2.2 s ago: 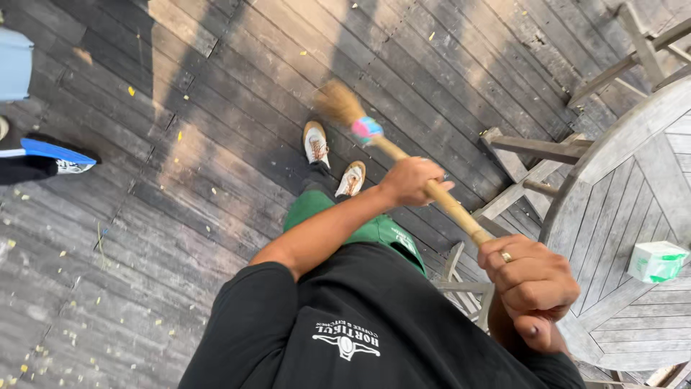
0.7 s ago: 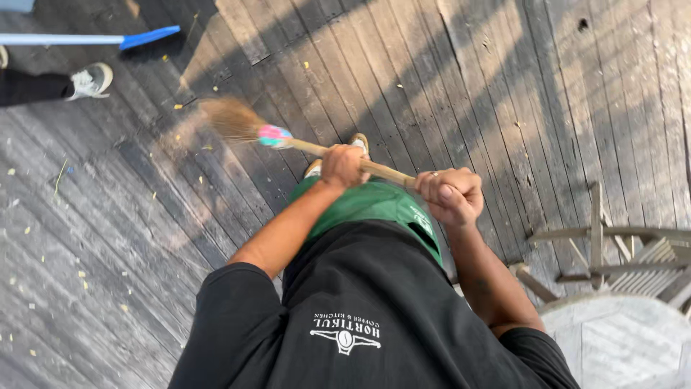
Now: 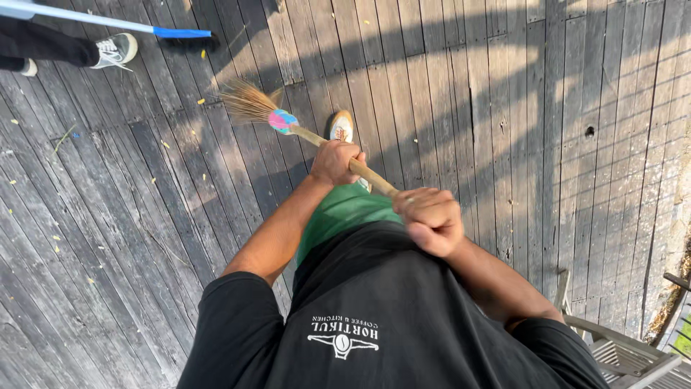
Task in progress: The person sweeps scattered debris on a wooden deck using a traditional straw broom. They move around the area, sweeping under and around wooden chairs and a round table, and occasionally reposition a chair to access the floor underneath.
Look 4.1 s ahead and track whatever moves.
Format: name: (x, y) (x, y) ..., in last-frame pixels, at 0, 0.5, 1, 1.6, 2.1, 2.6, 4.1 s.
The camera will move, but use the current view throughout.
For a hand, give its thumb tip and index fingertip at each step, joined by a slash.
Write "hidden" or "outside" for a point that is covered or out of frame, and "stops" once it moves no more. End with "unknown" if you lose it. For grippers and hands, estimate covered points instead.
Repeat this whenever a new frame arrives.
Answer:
straw broom with bamboo handle: (318, 143) (373, 41) outside outside outside outside (335, 164)
left hand: (370, 160)/(357, 165) (404, 95)/(395, 93) outside outside outside outside (397, 171)/(388, 165)
right hand: (412, 227)/(426, 233) (422, 117)/(436, 130) outside outside outside outside (407, 262)/(427, 245)

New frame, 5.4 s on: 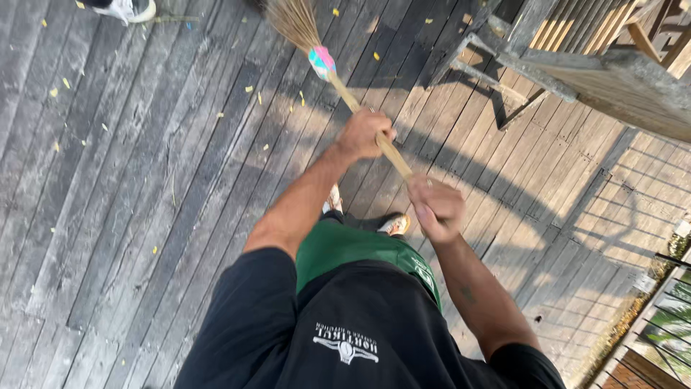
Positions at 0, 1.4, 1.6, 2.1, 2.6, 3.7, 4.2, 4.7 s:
straw broom with bamboo handle: (354, 106) outside outside outside outside outside outside outside
left hand: (397, 138)/(382, 139) (525, 26)/(512, 25) (526, 8)/(514, 8) outside outside outside/(404, 7) outside outside
right hand: (419, 205)/(424, 215) outside/(627, 4) outside outside outside outside outside outside

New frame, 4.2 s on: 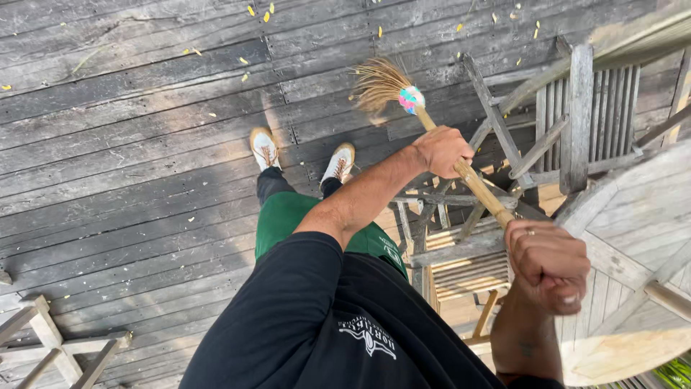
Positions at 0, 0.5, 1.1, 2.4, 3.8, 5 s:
straw broom with bamboo handle: (441, 140) (310, 133) (342, 99) (295, 43) (409, 85) outside
left hand: (462, 171)/(457, 164) (368, 177)/(363, 165) (390, 143)/(388, 138) (360, 118)/(350, 115) (421, 139)/(412, 133) (429, 4)/(426, 4)
right hand: (582, 295)/(541, 278) (494, 199)/(452, 218) (445, 209)/(404, 219) (306, 225)/(309, 243) (583, 206)/(517, 214) outside

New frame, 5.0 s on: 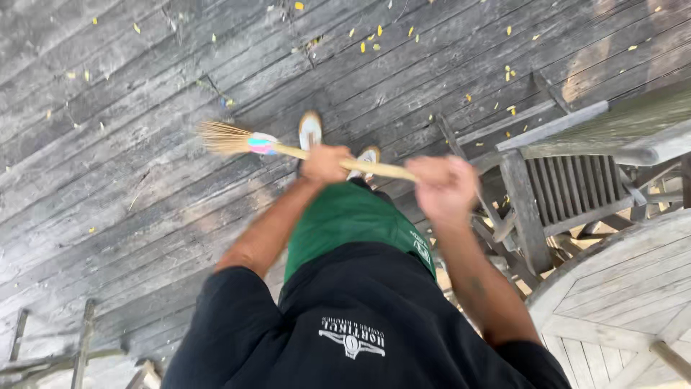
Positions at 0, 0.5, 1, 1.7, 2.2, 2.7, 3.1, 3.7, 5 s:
straw broom with bamboo handle: (311, 157) (441, 53) (270, 86) outside outside outside (562, 38) outside (390, 144)
slatted wooden armchair: (572, 173) (572, 173) (572, 173) (572, 173) (572, 173) (572, 173) (572, 173) (581, 184) (285, 221)
left hand: (353, 164)/(352, 161) (478, 91)/(471, 89) (318, 116)/(322, 110) outside (564, 37)/(542, 38) outside (551, 114)/(550, 108) outside (351, 150)/(352, 168)
right hand: (458, 161)/(449, 184) (528, 140)/(501, 177) (437, 103)/(408, 117) outside/(666, 14) outside outside outside (659, 120)/outside (221, 206)/(267, 276)

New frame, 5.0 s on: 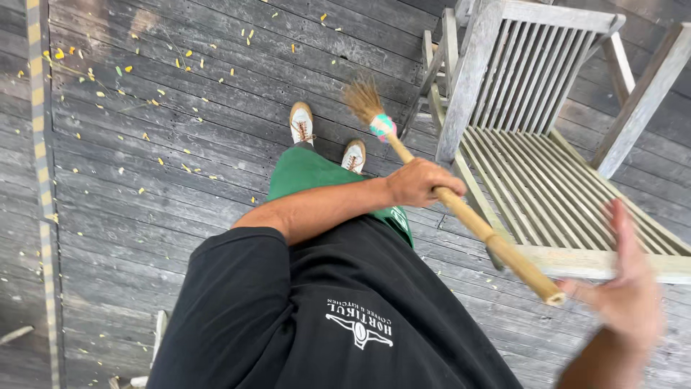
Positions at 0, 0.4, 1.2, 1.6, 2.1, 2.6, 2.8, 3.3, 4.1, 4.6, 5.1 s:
straw broom with bamboo handle: (421, 175) (369, 94) (222, 41) (179, 70) outside outside outside outside outside outside outside
left hand: (448, 201)/(462, 195) (411, 126)/(397, 124) (304, 122)/(289, 111) (253, 111)/(241, 115) (306, 63)/(291, 64) (302, 18)/(285, 27) outside outside outside outside outside
right hand: (559, 289)/(607, 230) (359, 140)/(369, 155) (150, 160)/(181, 168) (171, 101)/(184, 116) (172, 92)/(217, 119) outside outside outside outside outside outside

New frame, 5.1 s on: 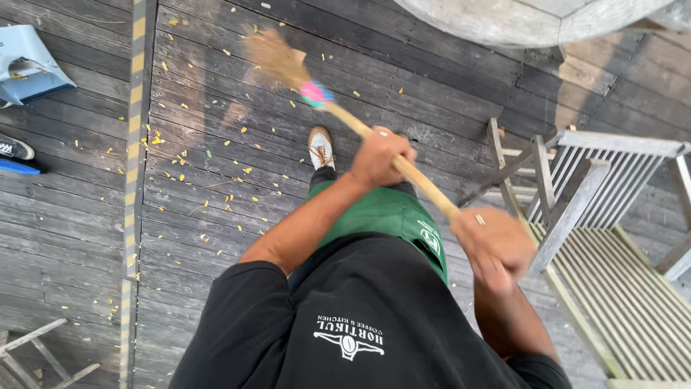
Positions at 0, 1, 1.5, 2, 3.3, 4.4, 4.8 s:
straw broom with bamboo handle: (367, 134) (298, 139) (267, 165) (184, 143) (87, 53) outside outside
left hand: (413, 166)/(403, 166) (368, 173)/(353, 172) (328, 187)/(316, 186) (271, 146)/(258, 151) (204, 65)/(194, 71) outside outside
right hand: (478, 261)/(482, 265) (372, 314)/(379, 299) (262, 278)/(279, 277) (258, 256)/(277, 249) (32, 49)/(61, 56) outside outside

